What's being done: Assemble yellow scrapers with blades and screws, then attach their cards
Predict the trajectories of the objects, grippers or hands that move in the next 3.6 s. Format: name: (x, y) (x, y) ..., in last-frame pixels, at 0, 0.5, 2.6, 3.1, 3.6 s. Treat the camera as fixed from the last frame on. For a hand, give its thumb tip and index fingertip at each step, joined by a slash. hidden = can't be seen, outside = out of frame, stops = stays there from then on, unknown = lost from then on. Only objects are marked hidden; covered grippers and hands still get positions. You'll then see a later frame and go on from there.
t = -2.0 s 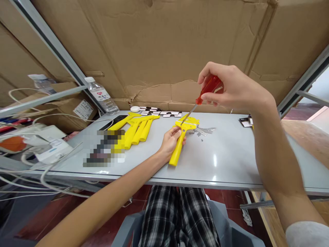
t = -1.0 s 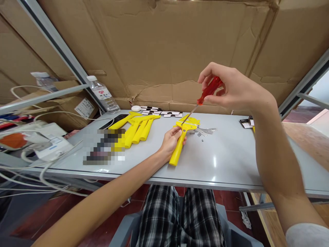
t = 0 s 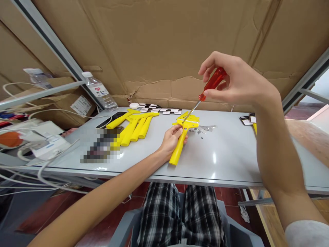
right hand: (203, 99)/(202, 80) (205, 94)/(210, 85) unknown

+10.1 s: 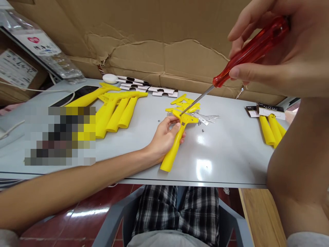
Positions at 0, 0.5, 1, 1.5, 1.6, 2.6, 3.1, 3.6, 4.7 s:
right hand: (229, 72)/(223, 44) (221, 61)/(232, 53) (222, 73)/(225, 44) (223, 77)/(220, 46) (226, 79)/(219, 41) (220, 70)/(221, 38) (222, 75)/(225, 51) unknown

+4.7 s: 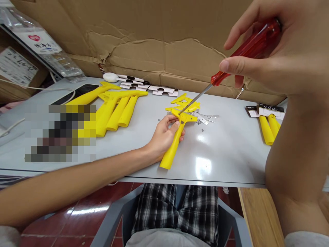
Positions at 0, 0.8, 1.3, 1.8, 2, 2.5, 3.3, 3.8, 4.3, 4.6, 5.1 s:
yellow scraper: (175, 141) (172, 139) (171, 140) (171, 140) (176, 143) (178, 152) (187, 146) stops
red-handled screwdriver: (218, 78) (250, 104) (227, 117) (223, 114) stops
left hand: (179, 122)/(180, 119) (181, 117)/(182, 115) (188, 121)/(181, 108) (188, 119)/(186, 115) (188, 116)/(184, 123) (176, 135)/(178, 127) (177, 126)/(177, 120) (167, 143)/(169, 135) (170, 147)/(172, 131) stops
right hand: (216, 59)/(226, 51) (255, 101)/(268, 103) (230, 120)/(232, 121) (199, 124)/(197, 120) (200, 126)/(200, 123) (199, 132)/(198, 132) (207, 126)/(204, 126) (208, 149)/(209, 132) (206, 150)/(207, 129) (206, 150)/(208, 128) (205, 149)/(205, 133)

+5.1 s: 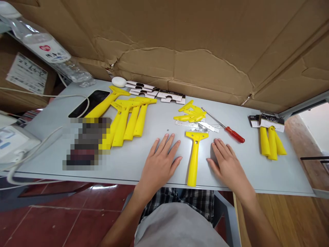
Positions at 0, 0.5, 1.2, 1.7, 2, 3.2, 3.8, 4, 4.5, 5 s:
yellow scraper: (194, 156) (194, 156) (194, 156) (194, 156) (194, 156) (194, 154) (189, 151) (186, 149) (190, 150) (192, 151)
black and white card sleeve: (172, 96) (172, 96) (178, 97) (193, 133) (202, 153) (213, 170) (209, 166) (205, 167) (201, 175) (194, 171)
left hand: (179, 156)/(182, 142) (179, 156)/(180, 143) (178, 156)/(180, 143) (189, 147)/(184, 135) (191, 156)/(192, 147) (195, 147)/(192, 140) (191, 145)/(192, 138) (189, 142)/(190, 135) (193, 140)/(194, 136) (193, 143)/(193, 139)
right hand: (209, 158)/(209, 143) (189, 108)/(190, 101) (189, 101)/(187, 99) (200, 147)/(199, 144) (211, 157)/(212, 141) (224, 177)/(224, 176) (218, 176)/(218, 178) (216, 177)/(217, 180) (212, 185)/(214, 186) (206, 177)/(208, 179)

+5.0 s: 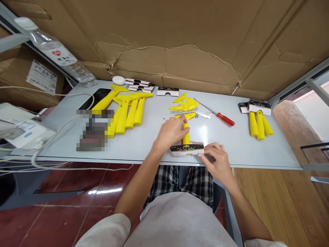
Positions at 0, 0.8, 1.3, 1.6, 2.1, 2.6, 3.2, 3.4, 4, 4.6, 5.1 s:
yellow scraper: (186, 134) (187, 136) (186, 131) (186, 131) (188, 128) (195, 139) (198, 151) (198, 151) (196, 141) stops
black and white card sleeve: (187, 150) (188, 147) (189, 142) (189, 140) (189, 138) (193, 129) (190, 131) (191, 131) (192, 124) (191, 120) (191, 120)
left hand: (186, 127)/(186, 124) (187, 121)/(184, 132) (180, 150)/(184, 140) (181, 147)/(187, 140) (182, 146)/(187, 137) (185, 141)/(189, 129) (182, 140)/(189, 129) (184, 139)/(190, 130) (184, 130)/(186, 125) (183, 129)/(183, 119) (178, 137)/(176, 125)
right hand: (198, 154)/(200, 156) (198, 153)/(199, 156) (198, 148)/(199, 146) (202, 147)/(206, 138) (189, 149)/(189, 134) (198, 152)/(196, 142) (201, 168)/(198, 158) (199, 169)/(198, 159) (196, 157)/(197, 148) (209, 144)/(208, 136) (209, 136)/(209, 125)

